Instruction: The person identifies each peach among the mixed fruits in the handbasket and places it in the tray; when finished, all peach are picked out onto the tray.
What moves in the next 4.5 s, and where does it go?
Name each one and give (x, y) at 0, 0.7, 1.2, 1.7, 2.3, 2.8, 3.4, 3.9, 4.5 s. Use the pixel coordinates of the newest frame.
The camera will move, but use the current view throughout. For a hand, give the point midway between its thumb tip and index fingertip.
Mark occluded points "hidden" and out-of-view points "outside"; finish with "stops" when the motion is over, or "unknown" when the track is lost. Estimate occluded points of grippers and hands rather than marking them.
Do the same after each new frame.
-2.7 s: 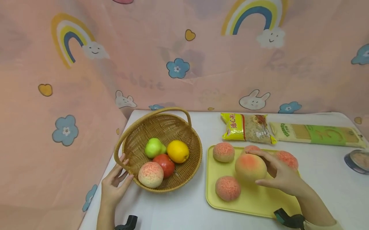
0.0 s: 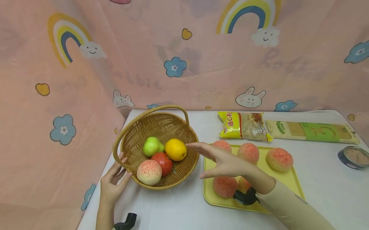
speckled pink and cream peach: (149, 172) (149, 172) (149, 172) (149, 173) (158, 162) (191, 153) (249, 159) (280, 175) (288, 187)
right hand: (198, 159) (163, 162) (155, 165) (154, 169) (163, 160) (194, 151) (252, 157) (282, 170) (291, 182)

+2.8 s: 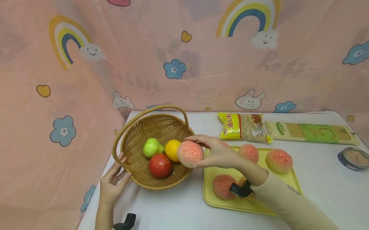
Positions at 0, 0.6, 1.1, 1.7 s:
speckled pink and cream peach: (190, 154) (249, 160) (280, 176) (287, 189)
right hand: (194, 153) (251, 158) (282, 171) (291, 183)

